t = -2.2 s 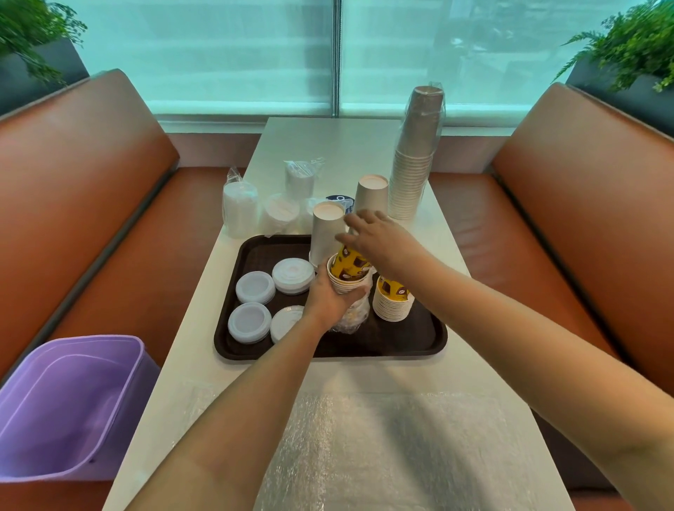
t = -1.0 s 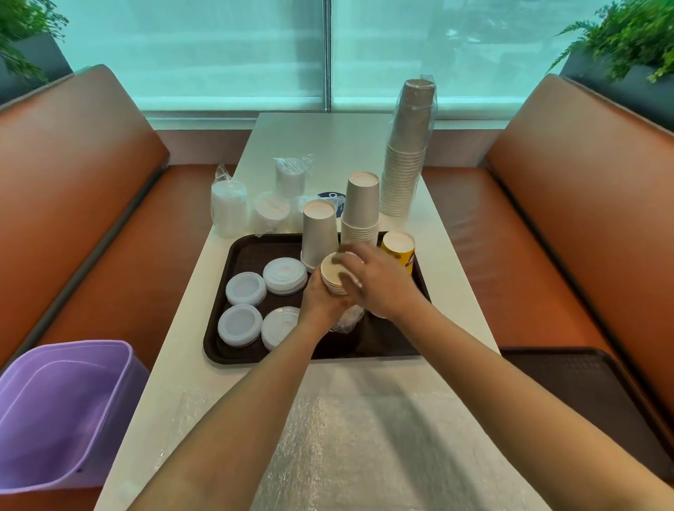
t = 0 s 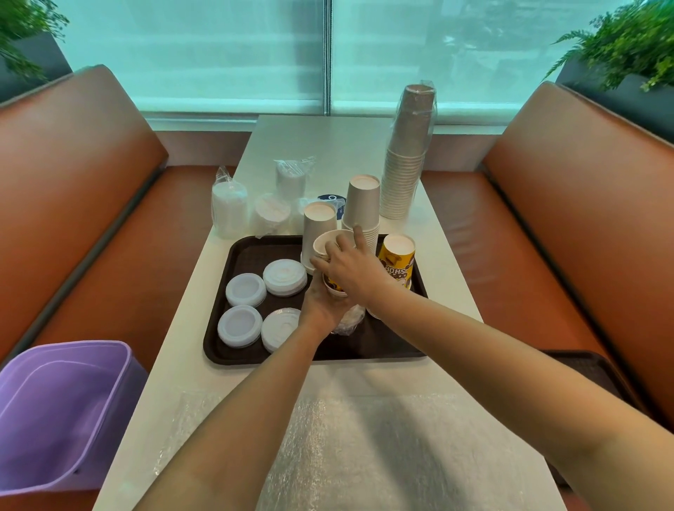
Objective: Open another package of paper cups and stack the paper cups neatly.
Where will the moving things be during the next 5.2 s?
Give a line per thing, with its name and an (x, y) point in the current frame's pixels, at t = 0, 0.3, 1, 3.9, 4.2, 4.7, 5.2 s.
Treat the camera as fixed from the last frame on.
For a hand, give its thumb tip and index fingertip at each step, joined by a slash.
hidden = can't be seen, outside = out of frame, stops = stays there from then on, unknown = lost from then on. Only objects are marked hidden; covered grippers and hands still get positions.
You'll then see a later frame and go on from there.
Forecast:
yellow printed paper cups: (332, 258) (338, 258) (390, 227) (381, 251) (381, 251) (381, 251) hidden
yellow printed paper cups: hidden hidden (346, 280) (325, 284) (318, 271) (387, 203) (388, 249)
left hand: (355, 293)/(325, 263) (363, 290)/(328, 262) (364, 294)/(335, 263) (358, 307)/(333, 282) (357, 302)/(327, 276) (356, 308)/(328, 275) (357, 310)/(329, 279)
right hand: (344, 270)/(314, 244) (354, 272)/(323, 239) (373, 246)/(405, 223) (344, 290)/(312, 271) (341, 264)/(304, 246) (386, 228)/(415, 196) (373, 278)/(399, 246)

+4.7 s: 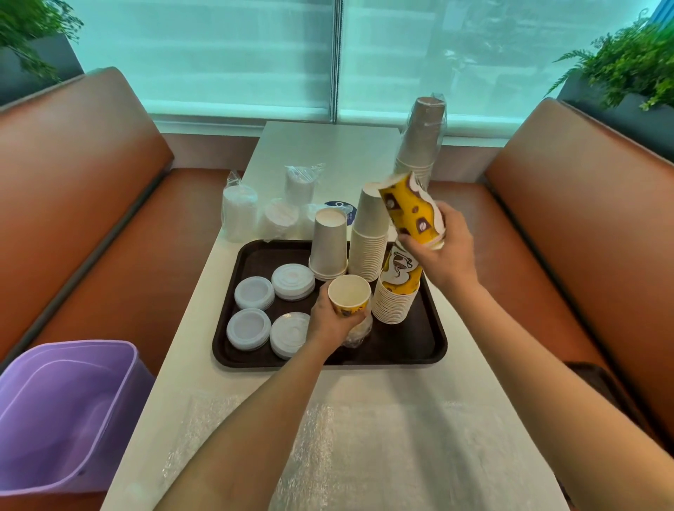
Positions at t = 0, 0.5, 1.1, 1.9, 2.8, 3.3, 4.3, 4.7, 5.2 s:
clear plastic sleeve with red print: (357, 331) (357, 331) (358, 338) (348, 317) (354, 274) (389, 322) (345, 461) (342, 474) (341, 473)
yellow printed paper cups: (413, 212) (407, 257) (422, 272) (422, 272) hidden hidden hidden hidden hidden
yellow printed paper cups: (349, 296) (349, 297) (356, 299) (413, 212) (405, 252) stops
left hand: (365, 314)/(337, 281) (366, 316)/(338, 284) (376, 318)/(352, 285) (358, 300)/(333, 274) (299, 241)/(301, 242) (315, 310)/(329, 310) (103, 425)/(121, 444) (138, 438)/(127, 400) (103, 431)/(133, 412)
right hand: (400, 236)/(428, 206) (384, 284)/(409, 254) (362, 314)/(328, 274) (393, 246)/(427, 216) (421, 282)/(406, 299) (455, 325)/(435, 327) (546, 438)/(526, 424) (515, 440)/(514, 441) (537, 425)/(537, 430)

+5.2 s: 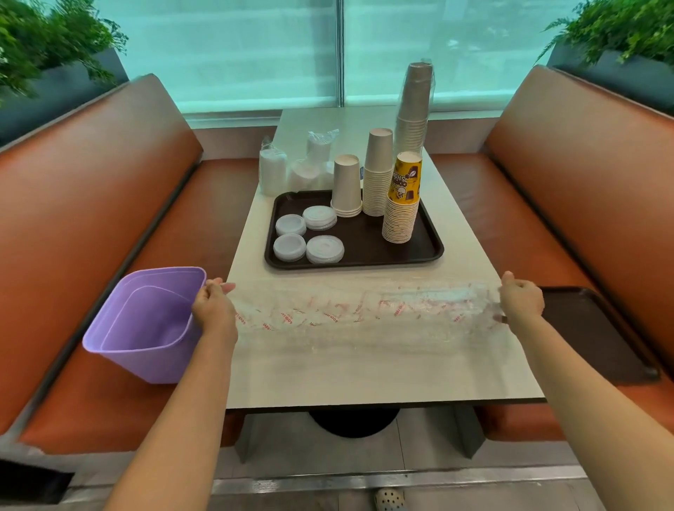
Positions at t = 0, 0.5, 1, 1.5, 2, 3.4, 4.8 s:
clear plastic sleeve with red print: (366, 311) (363, 324) (374, 334) (365, 336) (371, 337) (377, 331) (379, 356)
left hand: (209, 284)/(223, 282) (351, 296)/(352, 279) (326, 313)/(313, 293) (283, 299)/(277, 282) (257, 296)/(254, 305) (262, 290)/(248, 273) (395, 201)/(383, 164)
right hand: (505, 273)/(507, 282) (384, 298)/(380, 279) (431, 310)/(443, 293) (408, 302)/(418, 277) (389, 325)/(396, 301) (389, 324)/(396, 301) (418, 231)/(434, 211)

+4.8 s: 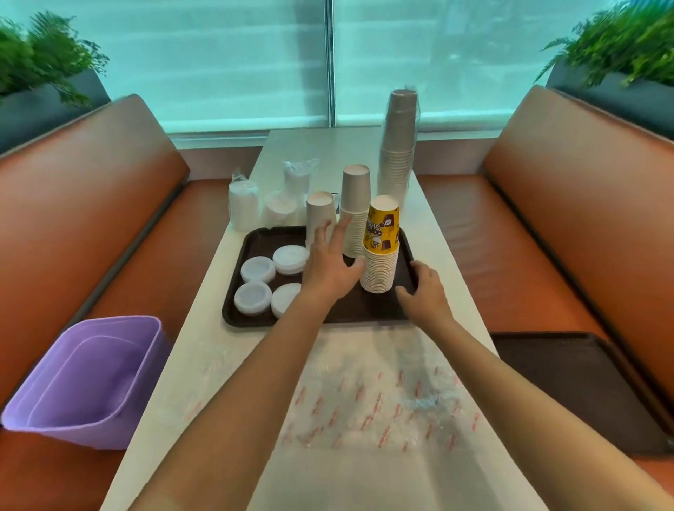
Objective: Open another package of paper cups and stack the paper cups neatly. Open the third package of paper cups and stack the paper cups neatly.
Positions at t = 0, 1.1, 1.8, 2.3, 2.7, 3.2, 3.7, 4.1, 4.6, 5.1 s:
stack of yellow printed paper cups: (380, 245) (334, 236) (336, 232) (329, 224) stops
stack of small white paper cups: (355, 209) (362, 206) (381, 231) stops
tall plastic-wrapped stack of large white cups: (397, 150) (397, 150) (397, 150) (397, 150) (397, 150) (398, 149) (394, 145) (421, 92) (384, 131) (377, 246)
left hand: (365, 253)/(352, 210) (345, 219)/(330, 183) (358, 192)/(342, 167) (417, 154)/(407, 139) (416, 100)/(403, 72) (419, 111)/(418, 86) (402, 112)/(402, 88) (412, 56)/(410, 7) (360, 87)/(334, 13) (316, 307)/(304, 263)
right hand: (395, 283)/(415, 258) (348, 229)/(366, 205) (387, 257)/(397, 224) (414, 191)/(417, 179) (411, 168)/(423, 155) (392, 189)/(415, 171) (389, 195)/(407, 175) (426, 156)/(454, 123) (401, 217)/(447, 173) (438, 250)/(449, 201)

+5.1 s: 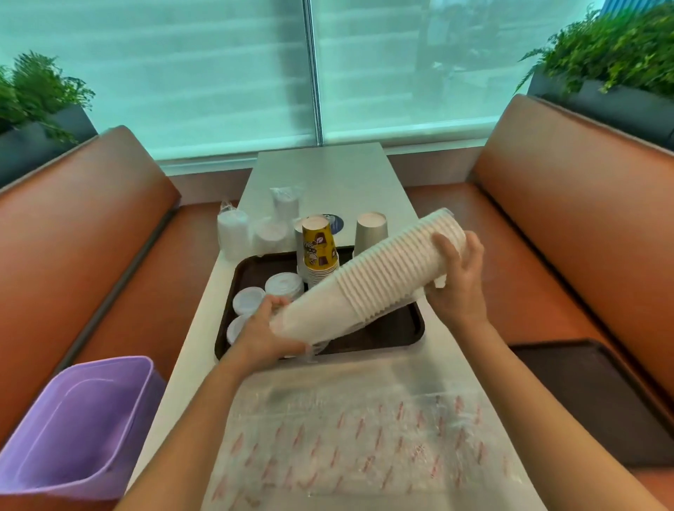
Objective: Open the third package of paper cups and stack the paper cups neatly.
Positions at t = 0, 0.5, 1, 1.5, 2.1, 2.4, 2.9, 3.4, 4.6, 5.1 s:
tall plastic-wrapped stack of large white cups: (366, 282) (345, 257) (346, 260) (348, 258) (346, 266) (346, 267) (344, 272) (332, 274) (338, 280) (347, 280)
few large white paper cups: hidden hidden hidden hidden (343, 206) (344, 207) (334, 205) (326, 210) (328, 197) (344, 185)
left hand: (307, 350)/(292, 304) (354, 328)/(325, 297) (329, 196)/(302, 173) (368, 280)/(332, 249) (323, 237)/(293, 209) (366, 233)/(325, 185) (358, 239)/(328, 207) (347, 238)/(315, 205) (350, 245)/(318, 206) (369, 258)/(319, 201)
right hand: (429, 282)/(436, 235) (335, 236)/(326, 209) (322, 238)/(373, 182) (328, 292)/(356, 256) (356, 260)/(386, 223) (342, 204)/(335, 189) (336, 219)/(307, 204) (340, 209)/(286, 202) (358, 181)/(293, 174) (381, 165)/(318, 158)

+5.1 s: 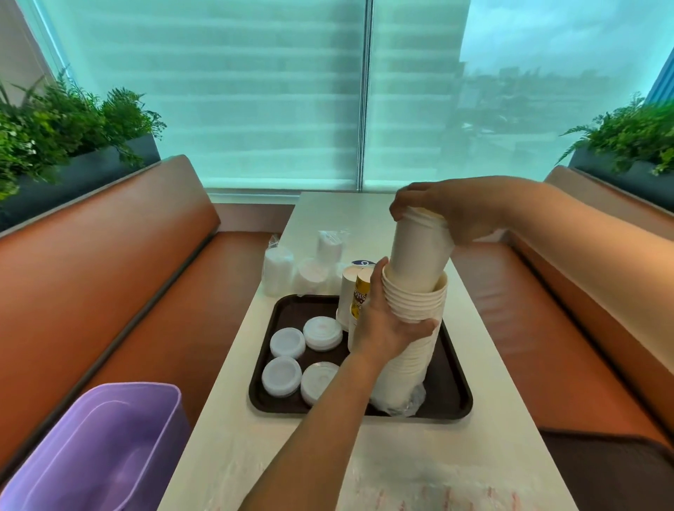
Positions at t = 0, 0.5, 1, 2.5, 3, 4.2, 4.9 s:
stack of yellow printed paper cups: (360, 300) hidden hidden hidden (387, 302) hidden hidden
tall plastic-wrapped stack of large white cups: (406, 342) (380, 338) (384, 340) (384, 319) (379, 321) (436, 327) (440, 322)
short stack of white paper cups: (347, 297) (347, 297) (347, 297) (347, 297) (347, 297) (347, 297) (382, 308)
few large white paper cups: (420, 249) (408, 215) (404, 243) hidden hidden hidden hidden
left hand: (435, 324)/(386, 258) (404, 322)/(359, 256) (407, 298)/(351, 243) (391, 310)/(365, 255) (388, 308)/(358, 258) (419, 359)/(416, 320) (391, 298)/(381, 272)
right hand: (461, 234)/(398, 220) (458, 235)/(424, 176) (446, 235)/(385, 210) (380, 332)/(395, 310) (372, 327)/(384, 310) (425, 331)/(465, 281) (424, 325)/(463, 287)

